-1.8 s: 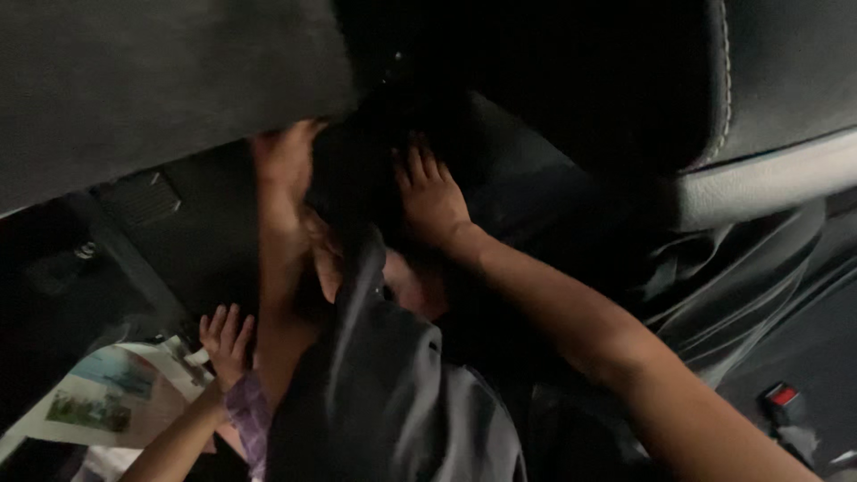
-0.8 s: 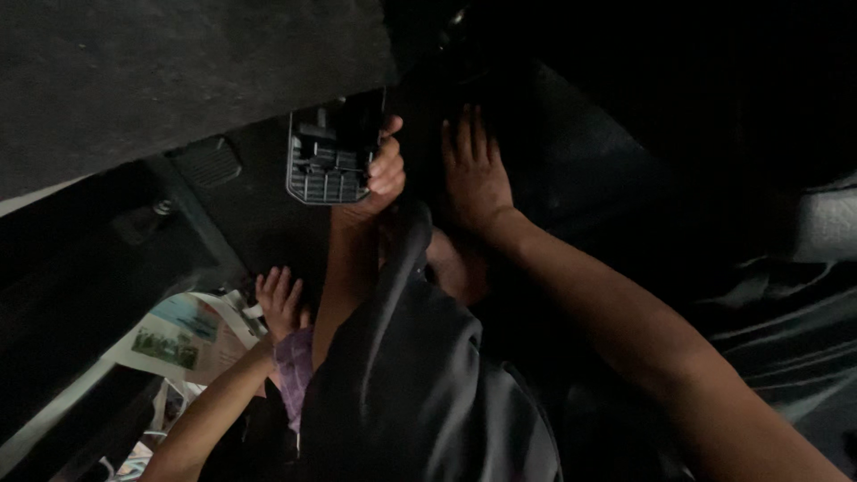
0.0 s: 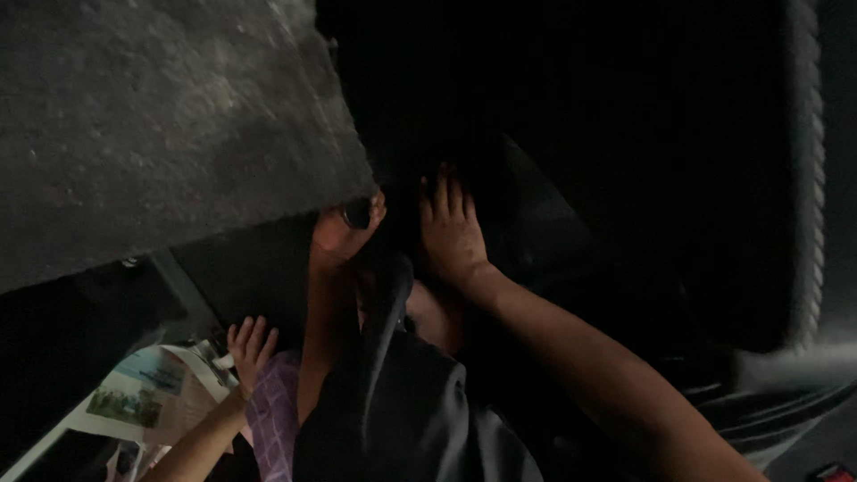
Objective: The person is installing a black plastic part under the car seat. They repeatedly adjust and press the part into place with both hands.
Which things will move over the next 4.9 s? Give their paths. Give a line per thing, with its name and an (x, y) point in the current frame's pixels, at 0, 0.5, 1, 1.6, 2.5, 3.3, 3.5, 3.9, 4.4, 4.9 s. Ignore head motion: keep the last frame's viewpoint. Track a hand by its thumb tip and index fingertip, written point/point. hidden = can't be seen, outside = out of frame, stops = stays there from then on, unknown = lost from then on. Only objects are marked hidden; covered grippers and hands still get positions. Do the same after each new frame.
left hand: (290, 352)/(278, 324) (290, 358)/(277, 328) (289, 348)/(278, 324) (292, 352)/(283, 325) (375, 186)/(342, 202) (283, 336)/(258, 303) (281, 350)/(256, 322) (290, 347)/(267, 323) (302, 346)/(281, 316) (284, 334)/(283, 317)
right hand: (422, 224)/(427, 177) (420, 219)/(436, 188) (437, 199)/(452, 189) (455, 197)/(456, 167) (448, 218)/(453, 187) (444, 211)/(448, 175) (445, 210)/(449, 176) (441, 211)/(445, 177) (441, 212)/(445, 182) (443, 216)/(447, 186)

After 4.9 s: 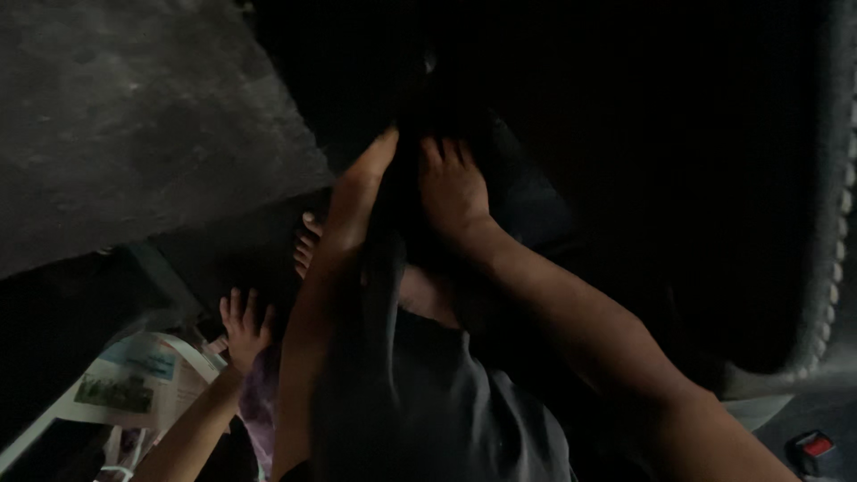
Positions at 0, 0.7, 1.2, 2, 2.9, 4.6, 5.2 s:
black ribbed plastic cover: hidden hidden hidden (425, 101) hidden (440, 45) (422, 44)
left hand: (274, 318)/(271, 301) (299, 311)/(280, 288) (390, 135)/(380, 123) (413, 71)/(414, 61) (415, 49)/(412, 24) (425, 41)/(427, 41) (410, 52)/(385, 16)
right hand: (427, 194)/(431, 162) (428, 178)/(436, 130) (426, 162)/(448, 90) (430, 115)/(441, 101) (421, 80)/(434, 70) (456, 27)/(469, 9) (429, 18)/outside

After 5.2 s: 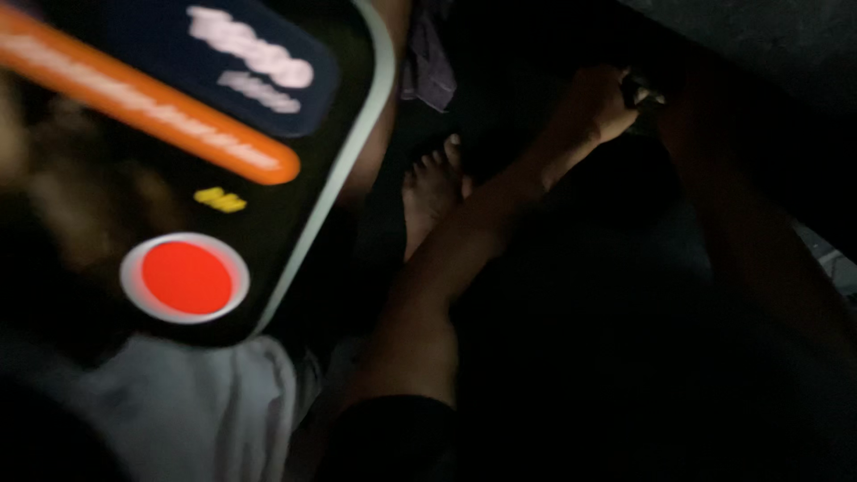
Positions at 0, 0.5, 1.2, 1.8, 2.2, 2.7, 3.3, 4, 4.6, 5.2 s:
black ribbed plastic cover: (640, 94) (648, 89) (601, 115) (621, 116) (632, 117) (618, 108) (628, 113) (628, 103) (635, 99) (610, 100)
left hand: (660, 94)/(656, 55) (656, 83)/(647, 78) (593, 114)/(581, 113) (628, 84)/(631, 72) (640, 96)/(625, 108) (651, 94)/(635, 91) (638, 95)/(627, 94) (633, 76)/(613, 75) (638, 83)/(611, 77) (615, 77)/(607, 85)
right hand: (647, 80)/(655, 64) (650, 87)/(662, 76) (626, 117)/(640, 115) (631, 127)/(648, 129) (660, 101)/(672, 90) (619, 82)/(635, 76) (612, 71)/(623, 66) (643, 81)/(650, 77) (674, 92)/(678, 89) (647, 94)/(650, 85)

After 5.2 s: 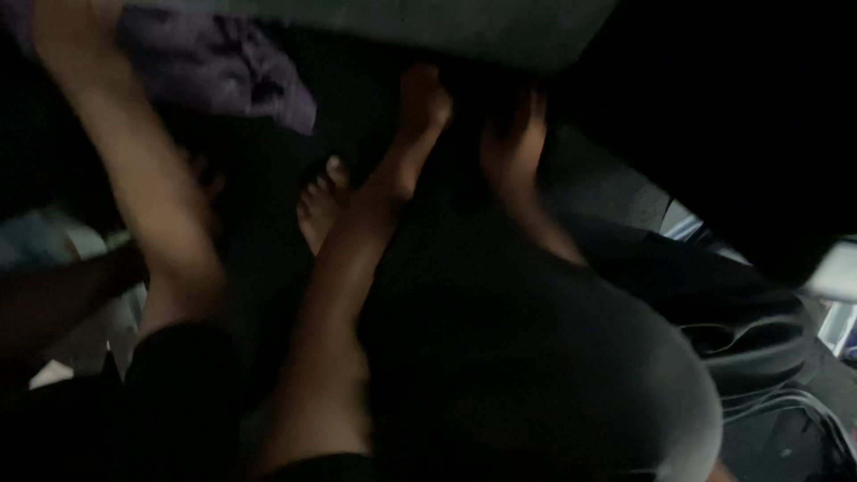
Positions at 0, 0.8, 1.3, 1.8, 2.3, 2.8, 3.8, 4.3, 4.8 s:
black ribbed plastic cover: (471, 88) (471, 96) (472, 82) (459, 87) (478, 79) (480, 50) hidden hidden (489, 47)
left hand: (467, 67)/(464, 75) (455, 76)/(449, 52) (413, 46)/(404, 34) (456, 75)/(459, 51) (467, 78)/(455, 56) (482, 62)/(463, 44) unknown
right hand: (490, 76)/(491, 68) (474, 111)/(487, 114) (494, 81)/(487, 101) (459, 103)/(471, 111) (486, 88)/(476, 110) (516, 145)/(510, 162) outside outside (685, 471)/(669, 430)

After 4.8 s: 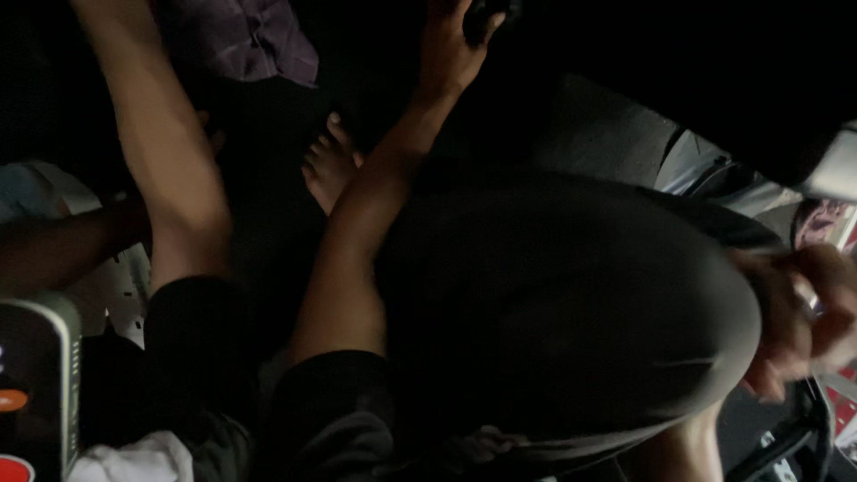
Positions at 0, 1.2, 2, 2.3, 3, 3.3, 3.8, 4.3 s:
black ribbed plastic cover: (493, 16) (479, 49) (473, 49) (474, 45) (505, 53) (516, 47) (485, 71) (490, 66)
left hand: (520, 2)/outside (480, 72)/(461, 30) (504, 58)/(475, 23) (496, 57)/(456, 23) (512, 61)/(472, 4) (493, 46)/outside (472, 73)/(471, 31) (498, 54)/(469, 18)
right hand: (712, 436)/(697, 395) (440, 124)/(507, 75) (445, 113)/(472, 76) (441, 111)/(476, 73) (466, 117)/(496, 78) (510, 61)/(537, 30) (506, 65)/(507, 59) (506, 55)/(507, 36)

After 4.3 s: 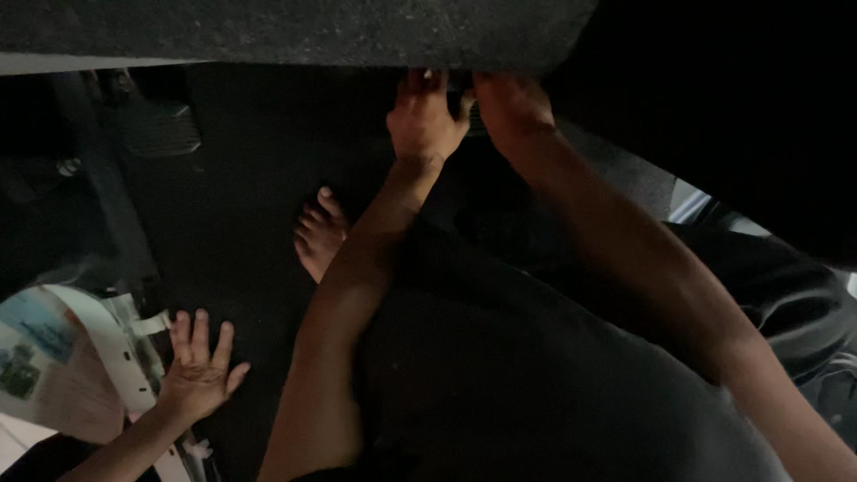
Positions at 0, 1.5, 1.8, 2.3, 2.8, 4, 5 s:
black ribbed plastic cover: (469, 104) (469, 87) (470, 97) (456, 111) (450, 88) (454, 96) (462, 93)
left hand: (475, 91)/(439, 60) (478, 76)/(452, 44) (468, 98)/(443, 53) (482, 78)/(450, 36) (451, 98)/(415, 68) (492, 30)/outside (405, 4)/outside
right hand: (484, 91)/(482, 72) (471, 60)/(489, 78) (476, 108)/(486, 95) (451, 125)/(444, 144) (463, 97)/(441, 98) (411, 126)/(441, 124) (466, 86)/(459, 75)

